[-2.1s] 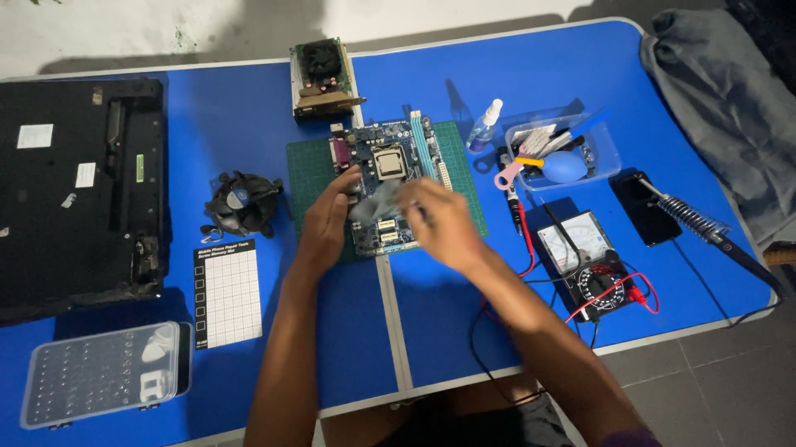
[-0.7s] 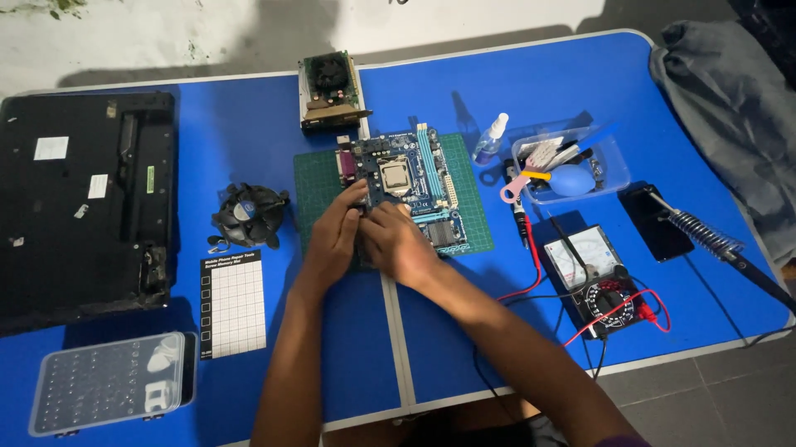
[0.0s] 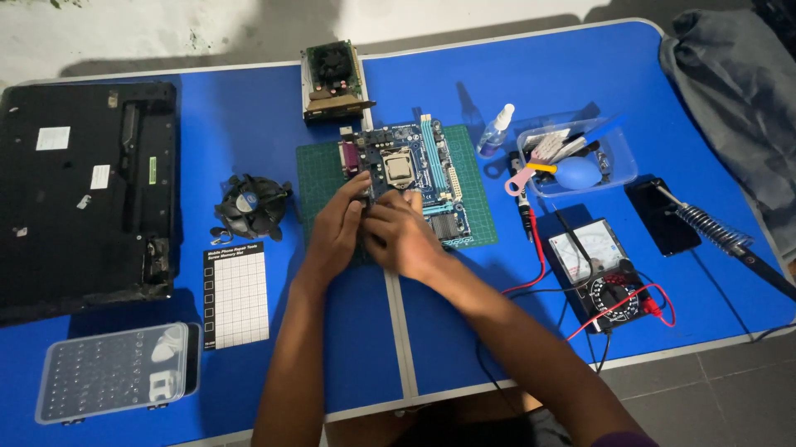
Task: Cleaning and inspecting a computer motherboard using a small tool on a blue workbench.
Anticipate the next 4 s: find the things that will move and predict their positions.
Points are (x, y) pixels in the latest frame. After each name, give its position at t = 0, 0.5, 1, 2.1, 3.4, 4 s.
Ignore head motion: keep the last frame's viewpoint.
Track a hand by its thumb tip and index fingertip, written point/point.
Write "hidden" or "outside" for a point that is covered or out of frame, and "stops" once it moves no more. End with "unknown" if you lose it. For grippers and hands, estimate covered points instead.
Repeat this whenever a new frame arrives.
right hand: (364, 234)/(369, 235) (364, 236)/(364, 234) (360, 236)/(365, 235) (355, 249)/(365, 249) (360, 242)/(364, 240) (396, 197)/(391, 195)

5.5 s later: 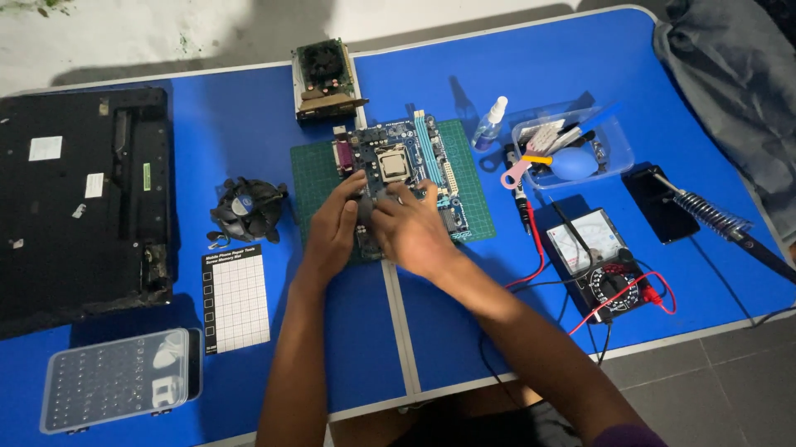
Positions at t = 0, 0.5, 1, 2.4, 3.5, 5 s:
small gray cleaning cloth: (376, 207) (375, 199) (373, 204) (376, 190) (375, 187) (389, 189)
right hand: (375, 220)/(376, 223) (382, 210)/(373, 208) (377, 230)/(374, 223) (368, 223)/(369, 208) (365, 218)/(370, 204) (395, 180)/(393, 195)

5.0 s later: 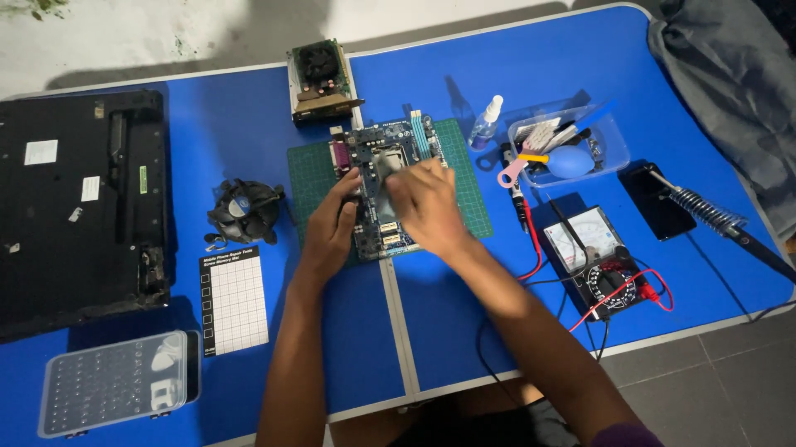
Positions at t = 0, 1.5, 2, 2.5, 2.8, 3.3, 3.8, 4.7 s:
small gray cleaning cloth: (386, 189) (373, 202) (376, 203) (370, 208) (372, 207) (414, 169) (402, 194) (396, 187)
right hand: (391, 180)/(389, 194) (372, 216)/(378, 201) (376, 209)/(388, 214) (382, 206)/(376, 200) (378, 219)/(386, 210) (428, 179)/(416, 166) (409, 210)/(401, 204) (389, 203)/(393, 198)

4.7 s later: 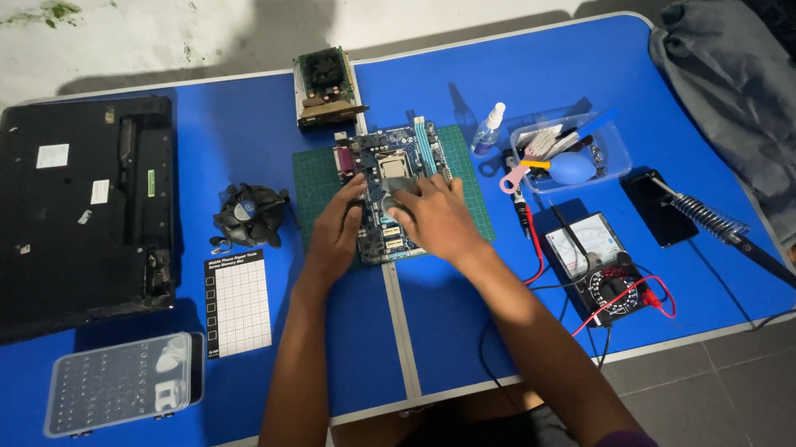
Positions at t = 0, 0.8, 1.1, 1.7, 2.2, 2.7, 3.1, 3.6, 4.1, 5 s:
small gray cleaning cloth: (398, 192) (411, 180) (402, 180) stops
left hand: (356, 202)/(367, 182) (355, 202)/(368, 182) (355, 204)/(368, 182) (357, 203)/(370, 183) (360, 202)/(371, 183) (359, 202)/(370, 181) (360, 200)/(371, 181) (357, 200)/(370, 182) (361, 201)/(371, 183) (397, 224)/(387, 198)
right hand: (392, 208)/(395, 204) (417, 200)/(417, 193) (419, 200)/(413, 180) (418, 213)/(412, 201) (415, 198)/(412, 195) (412, 199)/(411, 194) (413, 201)/(410, 187) (418, 189)/(417, 189) (423, 194)/(408, 180) (420, 196)/(416, 188)

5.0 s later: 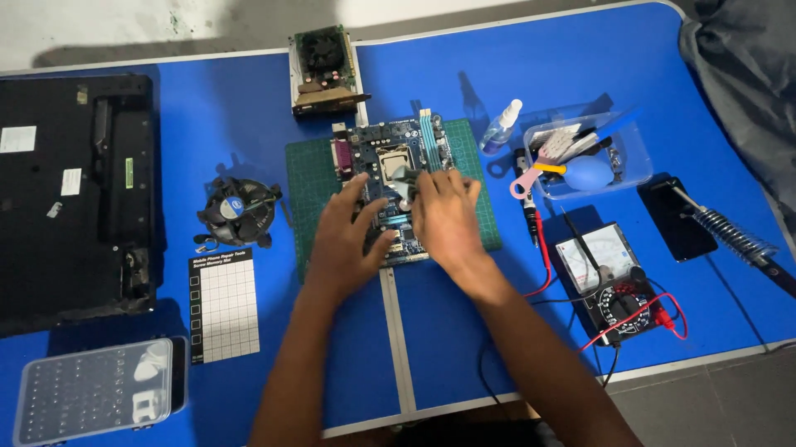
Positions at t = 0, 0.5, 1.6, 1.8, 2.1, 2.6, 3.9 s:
right hand: (423, 199)/(418, 190) (417, 202)/(418, 196) (425, 193)/(416, 170) (426, 195)/(415, 175) (425, 192)/(419, 174) (408, 190)/(414, 175) (399, 194)/(409, 182)

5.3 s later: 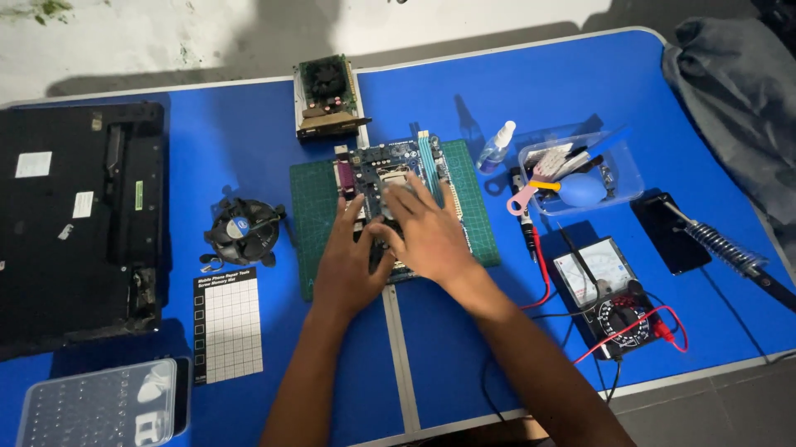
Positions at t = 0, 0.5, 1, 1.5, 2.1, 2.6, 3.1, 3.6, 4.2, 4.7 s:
small gray cleaning cloth: (393, 196) (407, 198) (390, 234) (424, 197) (423, 199) (403, 168) (400, 155) (401, 150) (426, 164) (421, 155)
left hand: (391, 250)/(383, 219) (394, 248)/(352, 192) (379, 236)/(370, 231) (385, 241)/(379, 219) stops
right hand: (369, 226)/(381, 195) (406, 212)/(409, 191) (374, 233)/(372, 227) (431, 203)/(424, 195) (427, 223)/(419, 210) (417, 189)/(418, 186) (378, 191)/(396, 165) (375, 176)/(396, 152) (442, 173)/(433, 164) (401, 178)/(426, 151)

